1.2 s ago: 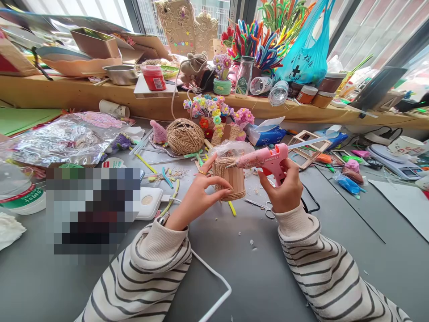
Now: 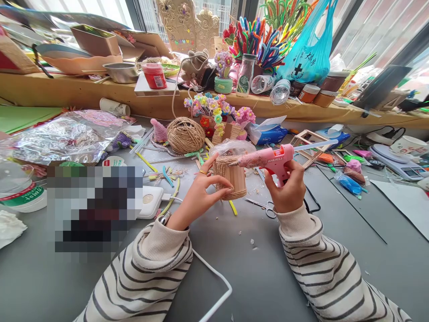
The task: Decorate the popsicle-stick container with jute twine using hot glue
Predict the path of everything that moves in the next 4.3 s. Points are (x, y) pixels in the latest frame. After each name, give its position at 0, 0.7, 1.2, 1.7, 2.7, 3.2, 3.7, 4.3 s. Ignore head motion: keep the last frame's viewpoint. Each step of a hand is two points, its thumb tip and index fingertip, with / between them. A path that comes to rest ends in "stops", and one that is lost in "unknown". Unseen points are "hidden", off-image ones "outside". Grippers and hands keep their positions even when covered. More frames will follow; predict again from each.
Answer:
pink hot glue gun: (271, 158) (272, 160) (274, 164) (272, 169) (270, 172) (270, 171) (270, 171) (301, 153)
right hand: (265, 172)/(283, 160) (266, 174)/(285, 161) (267, 175)/(287, 162) (270, 176)/(285, 167) (272, 176)/(277, 174) (271, 176)/(279, 173) (272, 175)/(286, 168) (285, 166)/(307, 156)

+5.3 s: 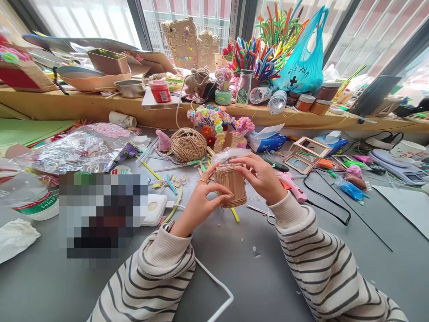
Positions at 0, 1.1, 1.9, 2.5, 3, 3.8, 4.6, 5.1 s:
jute twine strand: (226, 169) (223, 178) (230, 167) stops
left hand: (230, 196)/(231, 196) (209, 173)/(198, 166) (231, 172)/(226, 170) (233, 172)/(227, 171) (234, 171)/(223, 172) (233, 171)/(223, 171) (230, 171)/(220, 165) (232, 169)/(222, 162)
right hand: (236, 167)/(231, 163) (244, 161)/(241, 162) (242, 162)/(239, 163) (242, 162)/(238, 163) (236, 169)/(238, 164) stops

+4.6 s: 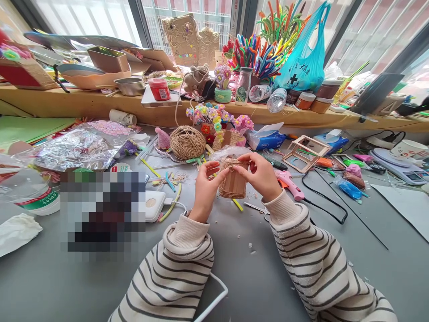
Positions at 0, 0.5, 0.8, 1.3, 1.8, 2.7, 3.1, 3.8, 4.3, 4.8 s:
jute twine strand: (227, 165) (228, 165) (227, 165) (225, 169) (226, 174) stops
left hand: (227, 169)/(218, 164) (229, 167)/(221, 161) (230, 167)/(220, 161) (227, 168)/(221, 163) (137, 225)/(124, 216) (105, 242)/(97, 247) (104, 243)/(96, 245) (104, 243)/(96, 245) (104, 240)/(96, 244) (102, 240)/(96, 242)

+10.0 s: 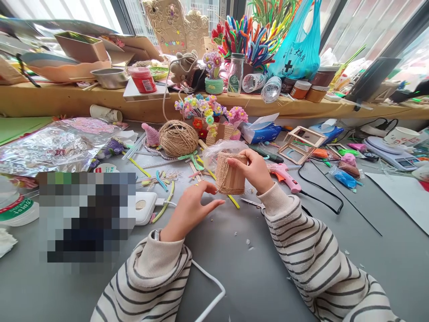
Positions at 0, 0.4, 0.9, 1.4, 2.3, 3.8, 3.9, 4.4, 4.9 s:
left hand: (222, 200)/(215, 193) (211, 195)/(212, 195) (230, 203)/(230, 202) (229, 189)/(229, 186) (226, 159)/(222, 151) (225, 163)/(220, 153) (224, 163)/(220, 153) (226, 167)/(221, 153) (229, 171)/(221, 153)
right hand: (227, 159)/(237, 162) (225, 159)/(237, 163) (224, 160)/(234, 162) (223, 161)/(233, 163) (231, 154)/(228, 161) (239, 179)/(239, 183) stops

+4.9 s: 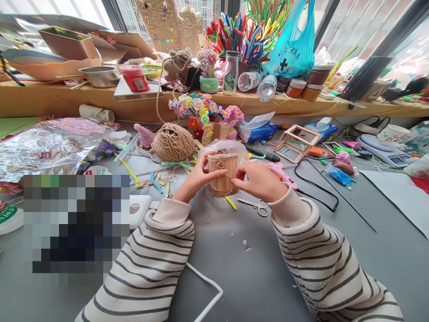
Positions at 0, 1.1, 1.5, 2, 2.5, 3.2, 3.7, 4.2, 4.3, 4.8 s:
jute twine strand: (225, 175) (224, 175) (225, 175) (224, 174) (224, 173) (225, 173) (225, 173) (222, 171) (223, 171) (222, 167)
left hand: (226, 171)/(217, 153) (225, 171)/(217, 153) (226, 170)/(215, 152) (230, 182)/(215, 149) (230, 194)/(209, 148) (228, 190)/(210, 149) stops
right hand: (235, 180)/(237, 185) (231, 185)/(233, 186) (232, 182)/(234, 185) (232, 182)/(233, 185) (232, 183)/(234, 186) (233, 182)/(235, 184) (235, 181)/(238, 181) (247, 202)/(227, 186) (246, 202)/(226, 186) (240, 193)/(223, 176)

